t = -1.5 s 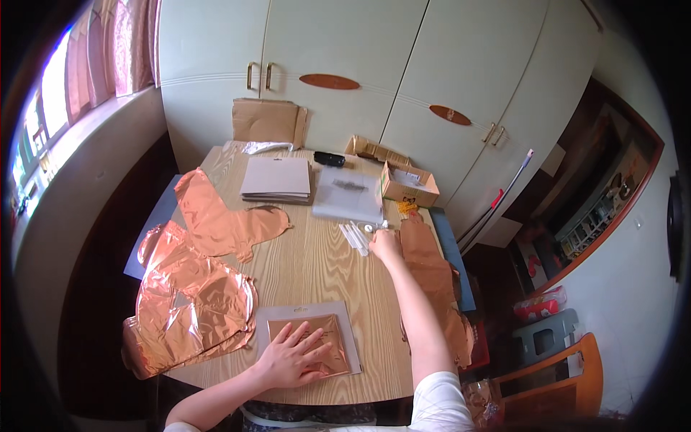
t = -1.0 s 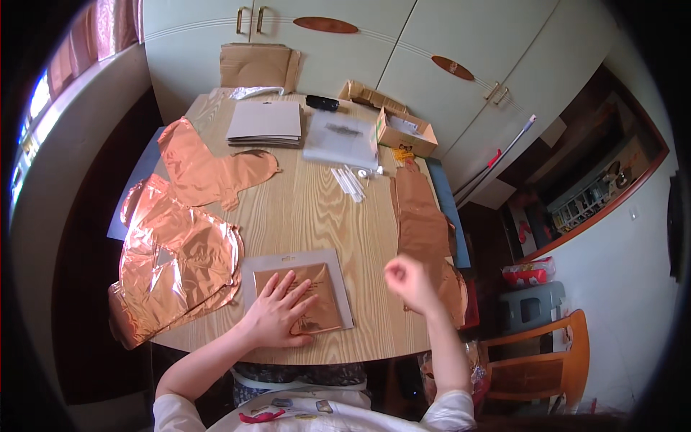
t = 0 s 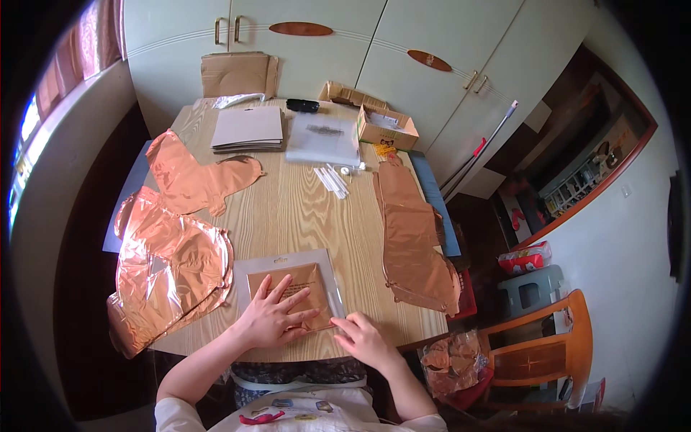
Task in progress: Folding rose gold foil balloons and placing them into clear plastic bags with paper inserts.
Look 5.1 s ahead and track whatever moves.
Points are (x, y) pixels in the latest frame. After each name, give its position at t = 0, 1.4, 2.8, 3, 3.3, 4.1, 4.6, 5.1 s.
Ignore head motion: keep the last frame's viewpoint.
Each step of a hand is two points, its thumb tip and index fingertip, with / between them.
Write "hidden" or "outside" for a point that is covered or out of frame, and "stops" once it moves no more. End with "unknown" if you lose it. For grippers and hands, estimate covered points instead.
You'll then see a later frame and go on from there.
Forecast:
clear packet with folded balloon and card insert: (289, 294) (287, 292) (294, 305) (296, 305) (296, 306) (296, 314) (296, 315) (279, 305)
left hand: (306, 332)/(316, 311) (258, 340)/(257, 327) (258, 365)/(248, 356) (261, 363)/(254, 351) (259, 363)/(257, 350) (255, 351)/(252, 352) (251, 347)/(246, 348) (304, 369)/(302, 342)
right hand: (339, 333)/(337, 322) (332, 328)/(326, 317) (458, 317)/(456, 322) (367, 359)/(369, 333) (352, 363)/(348, 335) (349, 346)/(354, 350) (350, 343)/(356, 341) (325, 363)/(309, 349)

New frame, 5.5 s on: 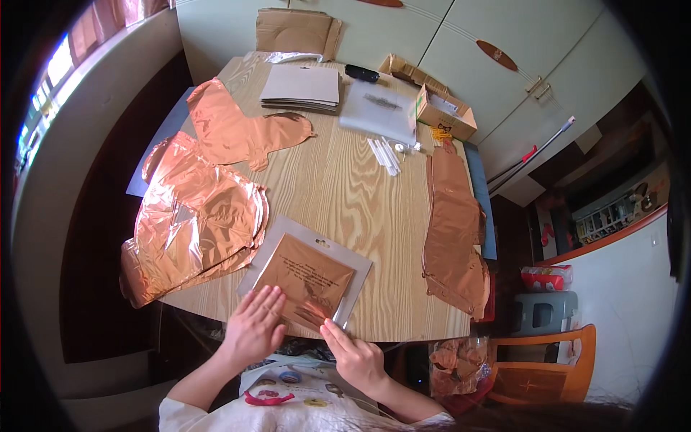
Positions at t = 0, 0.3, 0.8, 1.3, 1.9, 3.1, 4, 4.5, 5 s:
clear packet with folded balloon and card insert: (306, 278) (312, 287) (306, 329) (331, 261) (529, 285) hidden hidden hidden hidden
left hand: (281, 327)/(281, 295) (259, 321)/(245, 287) (258, 343)/(260, 336) (291, 312)/(293, 304) (371, 338)/(390, 325) (317, 362)/(317, 358) (218, 333)/(215, 327) (238, 256)/(228, 235) (229, 248)/(230, 244)
right hand: (343, 342)/(327, 328) (350, 349)/(336, 336) (365, 370)/(348, 365) (383, 354)/(403, 312) (520, 308)/(517, 310) (365, 359)/(348, 370) outside outside (295, 326)/(288, 291)

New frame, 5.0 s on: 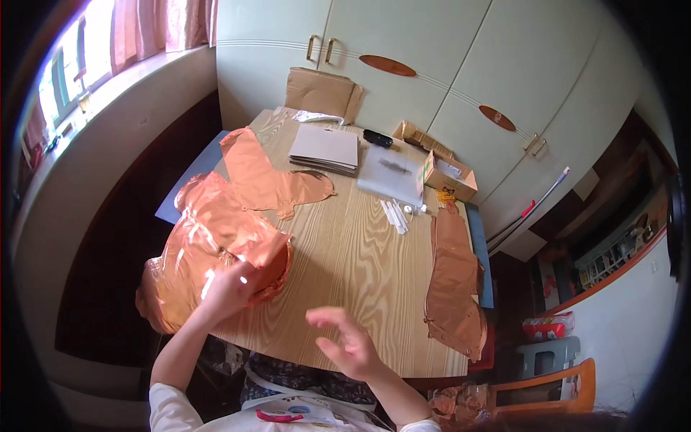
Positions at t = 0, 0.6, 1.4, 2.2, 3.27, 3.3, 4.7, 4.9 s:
rose gold letter A foil balloon: (221, 255) (324, 281) (353, 288) (350, 294) stops
plastic pack of rose gold balloons: (461, 405) (461, 405) (461, 405) (462, 406) (510, 411) (508, 411) (309, 378) (310, 379)
left hand: (257, 283)/(257, 279) (290, 219)/(294, 218) (326, 285)/(335, 252) (294, 308)/(308, 292) (386, 406)/(402, 393) (385, 407)/(402, 394) (322, 375)/(340, 364) (325, 383)/(345, 372)
right hand: (317, 347)/(313, 318) (393, 329)/(391, 322) (477, 364)/(487, 359) (448, 410)/(447, 410) (552, 408)/(549, 392) (553, 408)/(550, 391) (431, 427)/(434, 427) (455, 423)/(455, 425)

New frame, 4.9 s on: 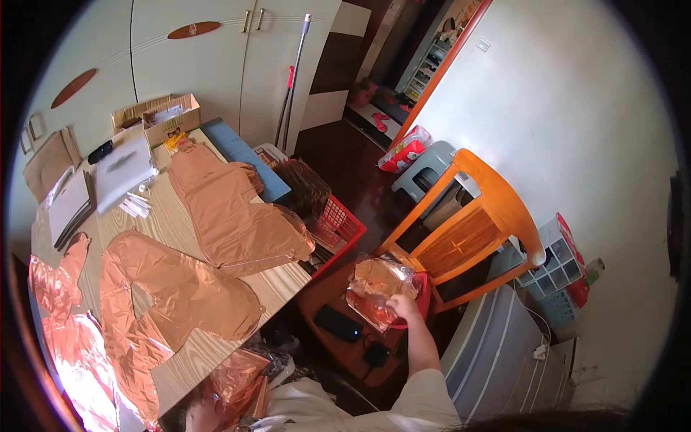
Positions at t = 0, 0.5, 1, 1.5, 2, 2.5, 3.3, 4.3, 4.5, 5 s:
plastic pack of rose gold balloons: (235, 387) (228, 393) (197, 418) stops
large clear plastic bag: (383, 281) (425, 267) (283, 369) (252, 385) (246, 390) (227, 418) (217, 428) (122, 346) (138, 341) (153, 331)
stack of folded rose gold foil balloons: (382, 279) (425, 270) (291, 364) (251, 383) (245, 388) (227, 408) (216, 425) (125, 346) (160, 349) (169, 340)
left hand: (217, 395)/(216, 373) (256, 397)/(253, 377) (196, 383)/(243, 368) (210, 412)/(208, 400) (202, 414)/(208, 409) (227, 430)/outside outside (118, 395)/(113, 396) (153, 395)/(151, 398) (125, 409)/(122, 412)
right hand: (389, 301)/(392, 302) (450, 267)/(445, 269) (292, 429)/(294, 422) outside outside/(224, 420) outside/(229, 426) (244, 431)/(251, 421) (134, 264)/(123, 292) (164, 304)/(163, 305) (186, 310)/(178, 291)

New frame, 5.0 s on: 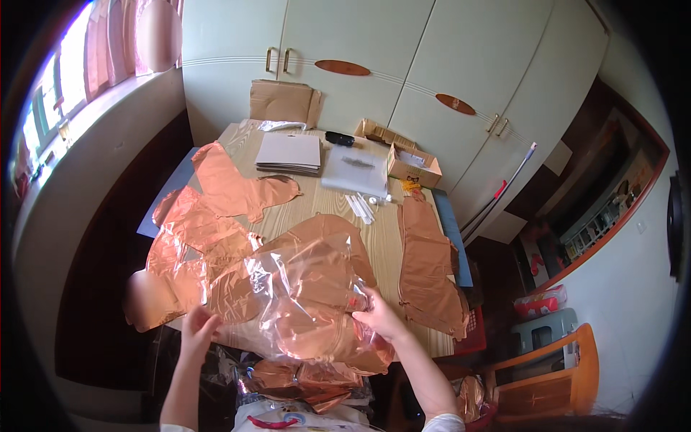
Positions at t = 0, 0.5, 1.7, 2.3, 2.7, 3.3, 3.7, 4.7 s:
large clear plastic bag: (308, 297) (315, 295) (297, 298) (307, 296) (305, 295) (313, 301) (387, 277) (352, 289)
stack of folded rose gold foil balloons: (315, 313) (328, 314) (334, 317) (330, 314) (325, 309) (331, 303) (252, 252) (248, 226)
left hand: (217, 315)/(211, 313) (322, 288)/(301, 283) (232, 300)/(243, 277) (234, 281)/(240, 283) (282, 276)/(286, 253) (295, 269)/(300, 267) (194, 240)/(197, 233) (233, 229)/(221, 198)
right hand: (354, 308)/(357, 291) (310, 302)/(309, 274) (335, 277)/(330, 273) (340, 274)/(332, 269) (344, 275)/(336, 271) (372, 239)/(365, 240) (419, 226)/(413, 235) (465, 216)/(446, 225)

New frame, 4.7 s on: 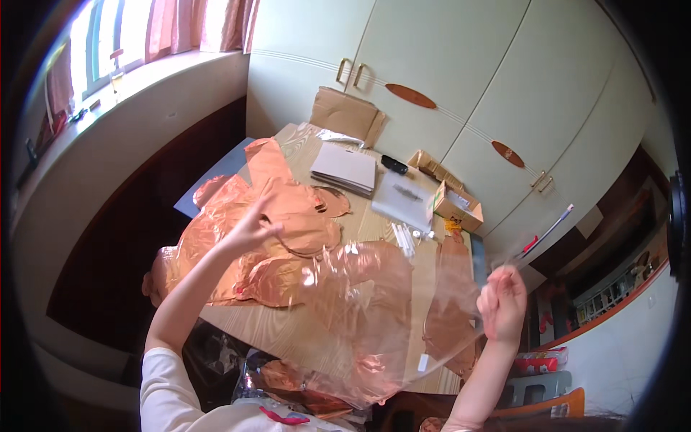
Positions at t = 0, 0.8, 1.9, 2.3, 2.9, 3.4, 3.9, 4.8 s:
large clear plastic bag: (394, 319) (134, 343) hidden hidden hidden hidden hidden hidden
stack of folded rose gold foil balloons: (283, 232) (283, 232) (283, 232) (279, 229) (284, 222) (270, 188) (266, 148) (313, 141)
left hand: (278, 233)/(269, 198) (128, 341)/(121, 336) (209, 371)/(214, 377) (251, 229)/(267, 212) (279, 223)/(281, 211) (250, 156)/(253, 166) (245, 108)/(250, 111) (254, 81)/(272, 84)
right hand: (509, 272)/(490, 277) (253, 325)/(244, 302) (335, 277)/(336, 261) (305, 262)/(306, 235) (304, 207)/(306, 206) (302, 245)/(313, 216) (325, 177)/(344, 155) (313, 218)/(308, 210)

